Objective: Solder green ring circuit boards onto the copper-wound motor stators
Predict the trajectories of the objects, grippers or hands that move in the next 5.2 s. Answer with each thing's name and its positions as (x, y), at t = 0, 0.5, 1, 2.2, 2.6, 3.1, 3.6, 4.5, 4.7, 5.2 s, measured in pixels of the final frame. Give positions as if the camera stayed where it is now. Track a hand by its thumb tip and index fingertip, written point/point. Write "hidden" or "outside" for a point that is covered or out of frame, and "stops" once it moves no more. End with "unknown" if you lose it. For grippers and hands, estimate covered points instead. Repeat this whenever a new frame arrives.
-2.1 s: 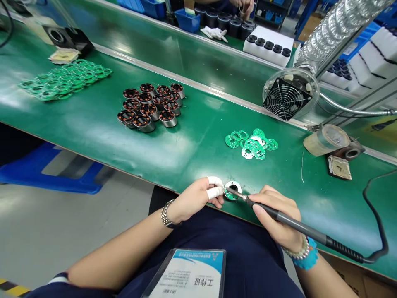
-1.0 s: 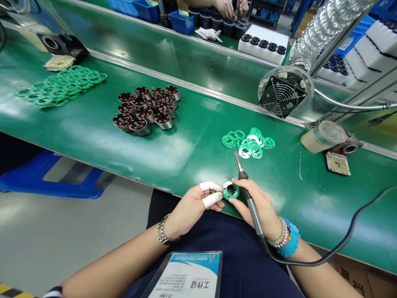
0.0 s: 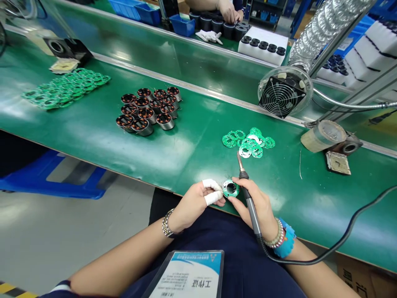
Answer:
soldering iron: (250, 204) (249, 204) (243, 206) (287, 227) (259, 205) (256, 197) (254, 197) (255, 198) stops
left hand: (225, 193)/(222, 194) (224, 195)/(221, 196) (224, 195)/(223, 198) (223, 196)/(220, 196) (224, 196)/(221, 195) (224, 191)/(222, 189) (221, 193)/(222, 188) (219, 191)/(224, 190) (222, 187)/(222, 190) (213, 200)/(228, 191)
right hand: (233, 198)/(233, 183) (232, 199)/(233, 183) (230, 194)/(222, 190) (254, 214)/(244, 209) (238, 200)/(239, 183) (233, 193)/(235, 178) stops

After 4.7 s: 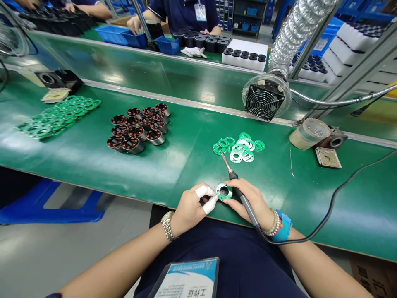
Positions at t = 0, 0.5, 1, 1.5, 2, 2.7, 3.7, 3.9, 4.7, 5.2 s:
soldering iron: (246, 203) (245, 205) (248, 202) (247, 201) (248, 201) (247, 201) (245, 218) (248, 215) stops
motor stator with green ring board: (223, 192) (224, 192) (224, 193) (224, 193) (225, 192) (225, 192) (226, 201) stops
left hand: (215, 196)/(215, 198) (207, 209)/(221, 199) (211, 192)/(215, 189) (215, 186)/(214, 192) (217, 187)/(214, 189) (219, 189)/(215, 190) (211, 199)/(219, 196) (209, 202)/(217, 202) (216, 198)/(216, 200) (223, 198)/(218, 198)
right hand: (226, 200)/(225, 187) (227, 199)/(225, 187) (226, 200)/(226, 186) (226, 201)/(226, 187) (227, 200)/(226, 187) (226, 200)/(226, 187) (229, 212)/(226, 198) (229, 209)/(227, 196) (229, 209)/(227, 199) (229, 209)/(227, 200)

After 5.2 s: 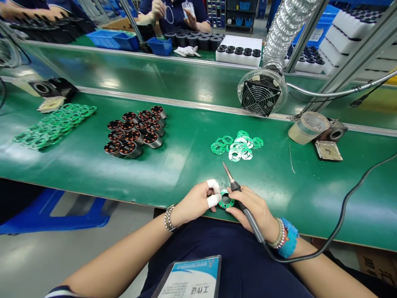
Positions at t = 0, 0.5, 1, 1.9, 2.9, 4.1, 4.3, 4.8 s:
soldering iron: (248, 214) (279, 187) (299, 158) (272, 147) (252, 198) (241, 203) (261, 196) (250, 207)
motor stator with green ring board: (226, 199) (226, 198) (222, 88) (149, 86) stops
copper-wound motor stator: (153, 140) (153, 140) (147, 138) (136, 136) (213, 193) (213, 197) (207, 196) (205, 195)
green ring circuit board: hidden hidden hidden (261, 140) hidden (248, 186) (246, 186) (229, 194)
left hand: (224, 198)/(218, 198) (229, 217)/(231, 192) (219, 117)/(212, 108) (147, 139)/(136, 121) (218, 204)/(217, 194) (215, 207)/(216, 190) (210, 205)/(210, 187) (209, 204)/(209, 187)
right hand: (229, 208)/(227, 199) (262, 177)/(261, 168) (290, 147)/(289, 143) (263, 147)/(267, 135) (238, 191)/(237, 183) (233, 193)/(226, 187) (248, 189)/(245, 178) (236, 196)/(230, 192)

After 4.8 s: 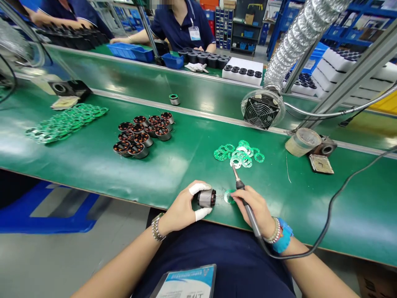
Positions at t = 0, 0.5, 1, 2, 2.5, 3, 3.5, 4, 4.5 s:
soldering iron: (249, 211) (268, 207) (267, 207) (268, 211) (272, 211) (299, 191) (298, 185) (262, 205) (262, 206)
copper-wound motor stator: (207, 198) (211, 200) (211, 199) (212, 199) (211, 199) (212, 201) (213, 194) (220, 199) (221, 199)
green ring circuit board: (230, 198) (230, 195) (230, 195) (230, 195) (230, 195) (230, 195) (230, 195) (241, 193) (240, 195)
left hand: (210, 207)/(211, 190) (212, 208)/(216, 193) (212, 207)/(216, 193) (213, 207)/(216, 192) (213, 208)/(216, 193) (213, 206)/(216, 193) (215, 204)/(217, 183) (216, 209)/(224, 200) (221, 213)/(223, 188)
right hand: (236, 200)/(230, 196) (249, 202)/(243, 200) (247, 203)/(242, 200) (247, 205)/(240, 205) (249, 205)/(243, 203) (279, 178)/(274, 172) (280, 174)/(276, 165) (247, 193)/(242, 188) (244, 196)/(242, 185)

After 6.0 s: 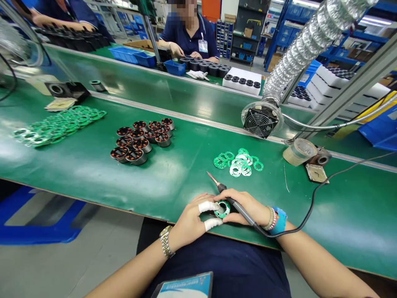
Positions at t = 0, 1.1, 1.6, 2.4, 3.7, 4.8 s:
soldering iron: (239, 208) (242, 221) (245, 219) (241, 222) (271, 223) (241, 229)
left hand: (222, 221)/(222, 211) (220, 221)/(222, 210) (215, 206)/(216, 205) (221, 207)/(218, 206) (217, 208)/(215, 208) (221, 215)/(216, 215)
right hand: (223, 224)/(218, 200) (224, 220)/(223, 203) (225, 219)/(223, 203) (226, 212)/(219, 205) (246, 217)/(239, 214) (226, 218)/(218, 210)

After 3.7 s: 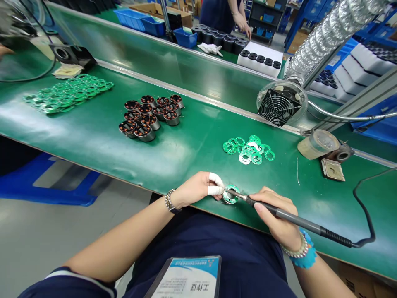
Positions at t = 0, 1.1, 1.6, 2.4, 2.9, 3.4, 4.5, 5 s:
soldering iron: (284, 214) (250, 216) (282, 225) (287, 226) (257, 207) (253, 213) (291, 240) (291, 235)
left hand: (226, 193)/(223, 192) (230, 200)/(224, 200) (227, 199)/(222, 199) (225, 200)/(223, 199) (225, 199)/(222, 197) (228, 205)/(225, 205) stops
right hand: (257, 205)/(250, 201) (235, 204)/(228, 195) (254, 210)/(251, 198) (256, 215)/(247, 210) (237, 203)/(232, 188) (235, 204)/(237, 190) (259, 223)/(249, 217) (262, 221)/(257, 210)

